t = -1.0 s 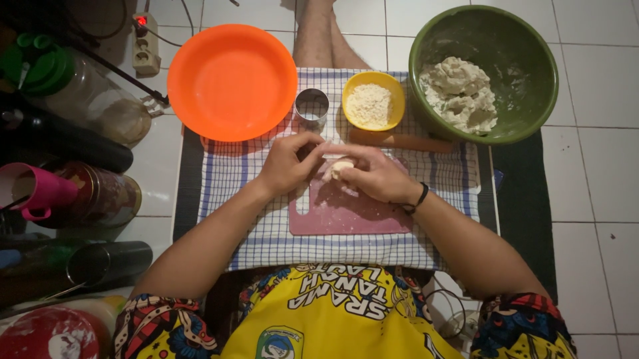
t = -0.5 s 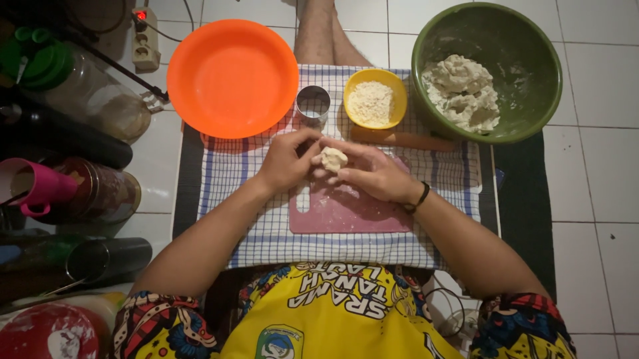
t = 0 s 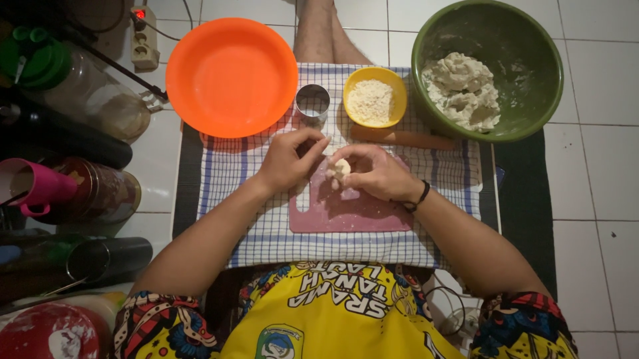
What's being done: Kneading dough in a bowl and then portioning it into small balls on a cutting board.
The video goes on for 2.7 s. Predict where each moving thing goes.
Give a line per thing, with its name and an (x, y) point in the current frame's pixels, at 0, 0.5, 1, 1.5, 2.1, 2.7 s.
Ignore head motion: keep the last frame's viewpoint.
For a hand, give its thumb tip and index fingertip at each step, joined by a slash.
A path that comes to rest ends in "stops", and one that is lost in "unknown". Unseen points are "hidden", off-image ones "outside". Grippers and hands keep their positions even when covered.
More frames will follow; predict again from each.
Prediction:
small piece of dough: (341, 170) (336, 159) (345, 160) (337, 155) (340, 168) (333, 165)
right hand: (343, 184)/(332, 161) (336, 185)/(323, 146) (342, 163)/(333, 169) (343, 158)/(322, 142) (335, 177)/(328, 162) (338, 180)/(331, 132)

